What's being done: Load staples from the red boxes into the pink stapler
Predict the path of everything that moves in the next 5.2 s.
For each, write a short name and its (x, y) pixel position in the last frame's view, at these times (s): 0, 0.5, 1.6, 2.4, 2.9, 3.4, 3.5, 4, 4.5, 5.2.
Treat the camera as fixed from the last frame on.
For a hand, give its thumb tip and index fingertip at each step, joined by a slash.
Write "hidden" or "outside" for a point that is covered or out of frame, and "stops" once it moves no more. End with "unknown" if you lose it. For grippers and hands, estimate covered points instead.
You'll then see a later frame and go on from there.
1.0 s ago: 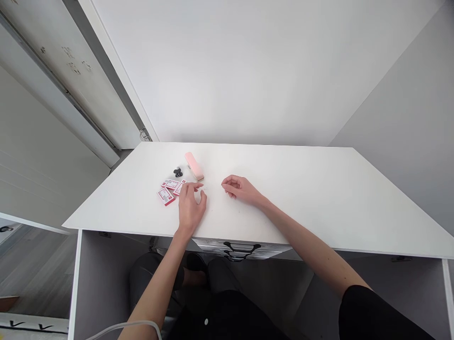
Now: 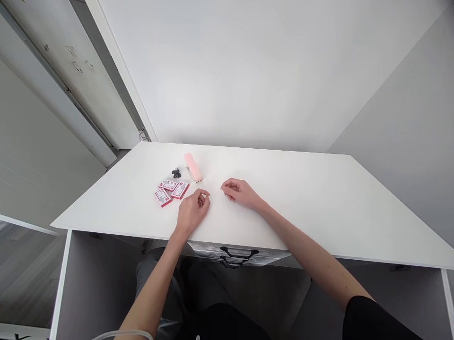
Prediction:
pink stapler: (193, 167) (193, 167) (193, 167) (193, 167) (193, 167) (199, 167) (201, 167) (201, 170) (220, 175) (228, 178)
left hand: (207, 198)/(209, 197) (207, 197)/(209, 196) (207, 196)/(208, 195) (208, 196)/(209, 195) (207, 191)/(199, 176) unknown
right hand: (222, 188)/(223, 191) (222, 188)/(223, 191) (223, 187)/(223, 190) (223, 189)/(223, 191) (223, 187)/(223, 190) (224, 183)/(224, 187) (225, 182)/(226, 185) (226, 180)/(227, 184) (225, 182)/(229, 172) (227, 182)/(228, 178)

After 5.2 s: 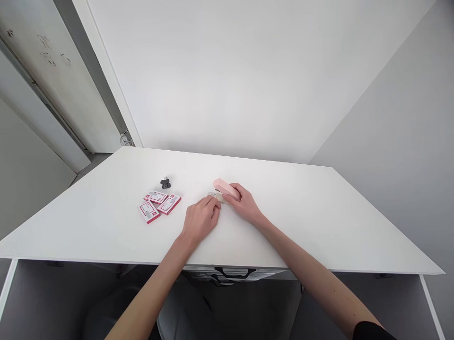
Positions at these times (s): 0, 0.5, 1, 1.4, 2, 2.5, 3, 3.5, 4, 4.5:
pink stapler: (226, 191) (227, 190) (226, 196) (225, 197) (225, 198) (227, 198) (228, 198) (229, 200) (234, 201) (235, 199)
left hand: (214, 207)/(219, 210) (212, 205)/(213, 190) (218, 202)/(217, 203) (218, 203)/(215, 207) (218, 203)/(215, 209) (220, 204)/(219, 205) (221, 206)/(220, 205) (224, 210)/(222, 208) (225, 210)/(223, 205) (221, 209)/(220, 203)
right hand: (225, 195)/(225, 190) (231, 197)/(228, 189) (228, 203)/(224, 195) (224, 203)/(222, 196) (222, 201)/(222, 195) (224, 200)/(223, 194) (227, 198)/(225, 192) (231, 193)/(228, 191) (247, 177)/(239, 188) (261, 176)/(251, 181)

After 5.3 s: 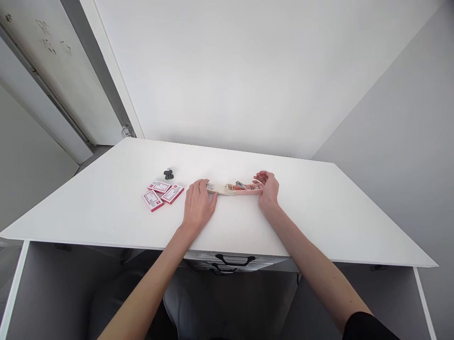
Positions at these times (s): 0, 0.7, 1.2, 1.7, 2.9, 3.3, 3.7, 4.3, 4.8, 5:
red and white staple box: (172, 193) (172, 193) (172, 193) (177, 192) (204, 187) (217, 195) (222, 198) (222, 189) (217, 193) (217, 192)
left hand: (214, 193)/(209, 181) (217, 195)/(214, 182) (206, 195)/(202, 181) (197, 200)/(199, 183) (204, 193)/(196, 181) (215, 201)/(210, 187) (221, 206)/(215, 190) (203, 195)/(205, 184) (203, 198)/(206, 188) (204, 199)/(206, 188)
right hand: (265, 175)/(262, 174) (267, 175)/(261, 176) (264, 172)/(257, 178) (255, 173)/(251, 183) (231, 199)/(225, 203) (230, 194)/(224, 201) (228, 202)/(227, 205) (231, 189)/(226, 187) (230, 193)/(220, 193) (231, 193)/(220, 192)

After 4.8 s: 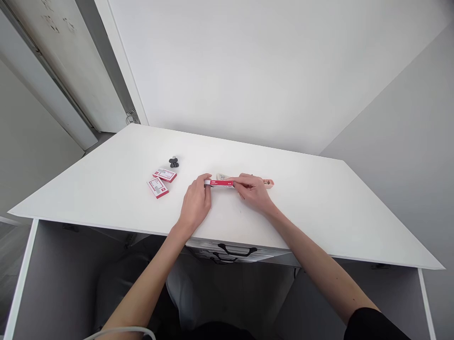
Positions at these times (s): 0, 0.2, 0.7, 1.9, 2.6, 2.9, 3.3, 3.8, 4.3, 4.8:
red and white staple box: (222, 182) (223, 182) (228, 177) (224, 184) (204, 176) (188, 177) (181, 178) stops
left hand: (207, 186)/(211, 176) (209, 187)/(211, 177) (209, 181)/(211, 175) (220, 188)/(216, 177) (209, 180)/(201, 173) (203, 180)/(192, 168) (205, 188)/(203, 174) (196, 192)/(196, 173) (197, 191)/(202, 175) (203, 191)/(213, 177)
right hand: (236, 183)/(226, 183) (236, 183)/(226, 182) (238, 178)/(231, 177) (234, 178)/(228, 186) (232, 182)/(225, 179) (227, 190)/(221, 186) (224, 196)/(218, 195) (217, 207)/(204, 196) (217, 202)/(213, 195) (220, 193)/(219, 193)

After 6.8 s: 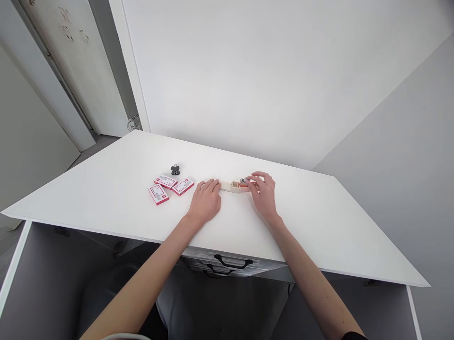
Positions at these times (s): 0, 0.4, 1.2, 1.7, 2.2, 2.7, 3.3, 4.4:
red and white staple box: (182, 186) (182, 186) (182, 186) (182, 186) (182, 186) (182, 186) (182, 186) (197, 191)
red and white staple box: (165, 180) (165, 180) (165, 180) (165, 180) (165, 180) (165, 180) (165, 180) (175, 186)
left hand: (217, 194)/(223, 186) (217, 194)/(222, 186) (218, 193)/(222, 186) (217, 194)/(223, 186) (217, 196)/(224, 186) (218, 197)/(225, 178) (215, 195)/(221, 181) (198, 192)/(192, 179)
right hand: (249, 182)/(245, 181) (249, 181)/(245, 181) (255, 179)/(250, 176) (258, 175)/(258, 174) (244, 182)/(241, 178) (238, 186)/(235, 181) unknown

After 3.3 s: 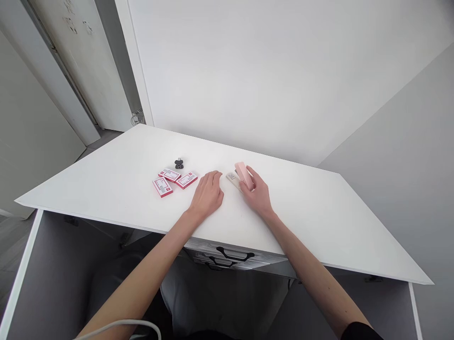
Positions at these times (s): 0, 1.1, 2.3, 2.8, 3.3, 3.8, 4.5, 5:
pink stapler: hidden (242, 180) (239, 185) (234, 193) stops
red and white staple box: (187, 179) (200, 184) (214, 193) (218, 198) (222, 200) (222, 196) stops
red and white staple box: (170, 174) (179, 180) (201, 189) (205, 193) (210, 198) stops
red and white staple box: (162, 186) (165, 189) hidden hidden hidden hidden (191, 198) (197, 195)
left hand: (218, 188)/(224, 175) (201, 185)/(195, 172) (217, 195)/(205, 184) (216, 193)/(209, 186) (223, 211)/(220, 192) (220, 205)/(215, 182) (199, 216)/(198, 188) (207, 206)/(202, 181)

